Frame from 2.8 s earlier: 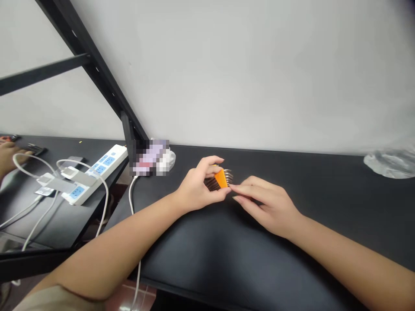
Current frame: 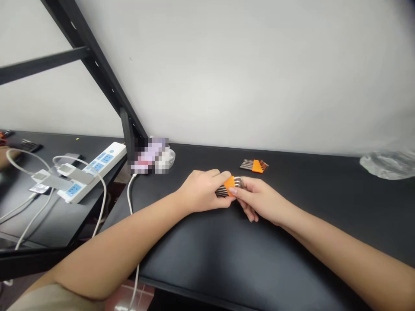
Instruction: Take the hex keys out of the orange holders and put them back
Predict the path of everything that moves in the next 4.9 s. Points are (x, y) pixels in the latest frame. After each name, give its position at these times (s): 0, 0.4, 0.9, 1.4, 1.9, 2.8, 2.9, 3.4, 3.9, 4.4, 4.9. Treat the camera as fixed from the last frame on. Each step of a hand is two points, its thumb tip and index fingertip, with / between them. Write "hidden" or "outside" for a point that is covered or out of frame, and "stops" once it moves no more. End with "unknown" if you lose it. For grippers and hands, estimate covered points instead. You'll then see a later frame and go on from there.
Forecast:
orange hex key holder: (230, 185) (230, 188) (228, 188) (229, 191) (223, 189) (218, 184) (217, 182) (216, 176) (215, 175) (217, 177) (222, 183)
bunch of metal hex keys: (233, 184) (236, 185) (237, 185) (238, 189) (235, 186) (224, 184) (225, 182) (223, 176) (223, 176) (226, 180) (229, 184)
left hand: (231, 197)/(228, 183) (239, 202)/(231, 187) (233, 200)/(224, 192) (234, 204)/(223, 194) (229, 201)/(218, 191) (225, 193)/(220, 182) (225, 192)/(221, 181) (221, 182)/(221, 171) (219, 182)/(220, 171) (221, 185)/(222, 175) (225, 186)/(223, 185)
right hand: (228, 189)/(236, 197) (230, 190)/(243, 202) (232, 190)/(244, 203) (233, 199)/(244, 207) (236, 191)/(247, 204) (232, 219)/(223, 183) (235, 212)/(224, 182) (234, 206)/(225, 179) (231, 211)/(222, 180) (241, 191)/(229, 180) (233, 190)/(227, 185)

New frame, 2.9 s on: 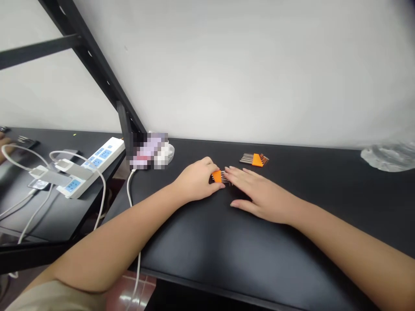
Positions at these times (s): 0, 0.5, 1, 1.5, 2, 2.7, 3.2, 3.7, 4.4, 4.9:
orange hex key holder: (217, 176) (216, 170) (215, 169) (216, 171) (221, 177) (222, 180) (224, 179) (223, 175) (227, 169) (206, 155)
bunch of metal hex keys: (224, 176) (222, 170) (222, 170) (225, 174) (229, 178) (232, 182) (235, 185) (233, 183) (238, 177) (238, 177)
left hand: (224, 186)/(220, 175) (220, 176)/(220, 165) (219, 176)/(219, 165) (220, 179)/(222, 169) (225, 180)/(222, 179) (229, 180)/(221, 186) (230, 182)/(222, 185) (230, 172)/(223, 177) (235, 163)/(228, 170) (213, 149)/(208, 158)
right hand: (234, 205)/(224, 176) (233, 200)/(224, 173) (230, 204)/(221, 174) (240, 185)/(228, 174) (233, 184)/(227, 179) (239, 184)/(230, 179) (236, 181)/(232, 184) (233, 179)/(233, 185) (235, 166)/(237, 182) (236, 171)/(247, 185)

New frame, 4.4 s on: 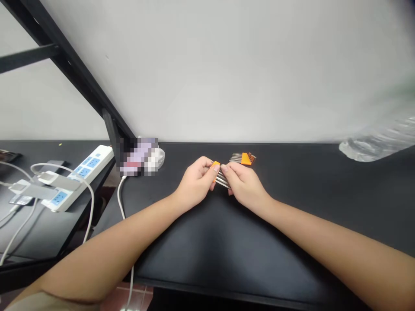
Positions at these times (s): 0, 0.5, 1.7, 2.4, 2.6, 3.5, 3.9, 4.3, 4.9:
orange hex key holder: (215, 171) (194, 158) (202, 167) (205, 168) (205, 165) (207, 168) (215, 174) (216, 174) (207, 169)
large metal hex key: hidden hidden (231, 188) (230, 188) (231, 188) (227, 167) (225, 176) (225, 178) (213, 175)
left hand: (221, 165)/(215, 172) (199, 152)/(196, 161) (211, 167)/(204, 173) (211, 164)/(207, 167) (209, 162)/(205, 156) (213, 173)/(206, 172) (218, 177)/(214, 170) (221, 185)/(221, 159) (207, 178)/(212, 155)
right hand: (221, 168)/(225, 183) (224, 172)/(235, 185) (238, 172)/(239, 178) (245, 192)/(245, 193) (246, 192)/(246, 192) (244, 168)/(239, 171) (230, 180)/(225, 180) (224, 180)/(225, 178) (242, 183)/(244, 186)

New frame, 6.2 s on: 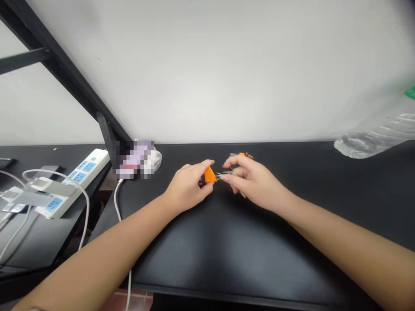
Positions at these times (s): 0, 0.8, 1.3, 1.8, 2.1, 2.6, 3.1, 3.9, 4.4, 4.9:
orange hex key holder: (209, 175) (207, 173) (205, 172) (207, 175) (211, 180) (213, 182) (211, 179) (207, 173) (206, 173) (215, 183)
large metal hex key: (216, 181) (214, 180) (213, 179) (215, 182) (219, 186) (220, 190) (219, 187) (212, 183) stops
metal hex key: (224, 176) (223, 176) (226, 179) (221, 177) (228, 179) (224, 183) (220, 181) (212, 179) stops
metal hex key: hidden hidden hidden hidden hidden hidden hidden (226, 182) (219, 176) (221, 181)
left hand: (210, 183)/(214, 164) (207, 181)/(211, 163) (205, 181)/(210, 162) (207, 182)/(213, 165) (210, 186)/(217, 169) (213, 188)/(220, 172) (211, 185)/(217, 170) (207, 182)/(214, 162) (206, 180)/(214, 164) (212, 186)/(223, 172)
right hand: (222, 176)/(224, 172) (229, 183)/(223, 180) (240, 184)/(241, 188) (230, 186)/(227, 186) (228, 176)/(231, 180) (226, 173)/(227, 179) (225, 187)/(222, 189) (239, 189)/(240, 192) (233, 187)/(232, 187) (222, 177)/(224, 183)

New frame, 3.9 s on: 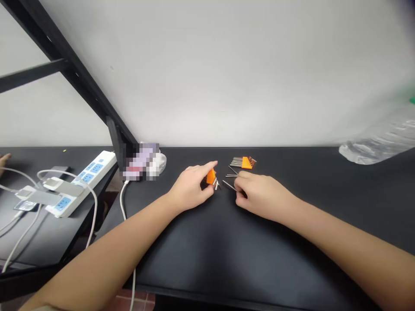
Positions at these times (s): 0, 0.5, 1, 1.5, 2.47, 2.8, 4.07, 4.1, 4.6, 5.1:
orange hex key holder: (211, 176) (210, 176) (219, 185) (213, 182) (216, 185) (217, 186) (214, 182) (213, 182) (213, 180) (218, 186)
metal hex key: (230, 185) (224, 179) (225, 184) (219, 181) hidden hidden hidden hidden hidden hidden
small metal hex key: (231, 176) (231, 176) (232, 176) (232, 176) (227, 182) (227, 184) (219, 184) (219, 183) (218, 183) hidden
small metal hex key: hidden hidden hidden (231, 173) (231, 173) (231, 173) (232, 174) (233, 174) (234, 184) (227, 184)
left hand: (211, 185)/(218, 165) (210, 183)/(218, 167) (217, 189)/(227, 175) (213, 188)/(219, 175) (215, 192)/(227, 175) (215, 192)/(227, 176) (214, 191)/(223, 171) (214, 191)/(223, 171) (212, 190)/(225, 167) (217, 194)/(228, 175)
right hand: (243, 192)/(244, 195) (237, 190)/(236, 190) (227, 180)/(228, 185) (242, 178)/(238, 177) (241, 192)/(240, 191) (240, 191)/(240, 194) (241, 177)/(236, 177) (241, 177)/(237, 177) (244, 191)/(244, 193) (238, 193)/(241, 195)

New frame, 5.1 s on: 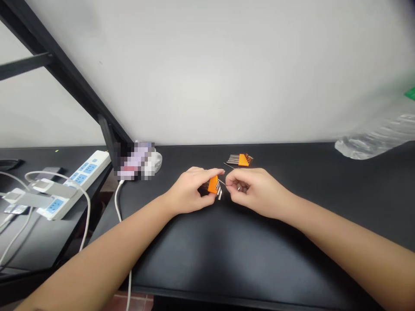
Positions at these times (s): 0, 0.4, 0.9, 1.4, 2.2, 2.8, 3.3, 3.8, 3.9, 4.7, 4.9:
small metal hex key: (222, 182) (222, 183) (222, 182) (221, 177) (214, 178) hidden hidden hidden hidden hidden hidden
tiny metal hex key: (229, 166) (229, 166) (229, 166) (229, 166) (229, 166) (234, 175) (223, 179) (227, 183) (228, 183) (222, 181) (219, 184)
left hand: (213, 192)/(224, 173) (213, 193)/(224, 174) (213, 195)/(225, 177) (215, 195)/(224, 173) (210, 191)/(217, 168) (210, 190)/(220, 171) (211, 190)/(222, 172) (212, 191)/(227, 176) (213, 192)/(226, 175) (216, 194)/(228, 179) (216, 195)/(225, 182)
right hand: (234, 191)/(236, 193) (234, 191)/(236, 193) (232, 185)/(228, 187) (233, 180)/(225, 179) (237, 175)/(233, 170) (244, 182)/(245, 185) (238, 192)/(240, 192) (242, 195)/(242, 195) (240, 195)/(241, 193) (220, 180)/(226, 186) (219, 180)/(226, 191)

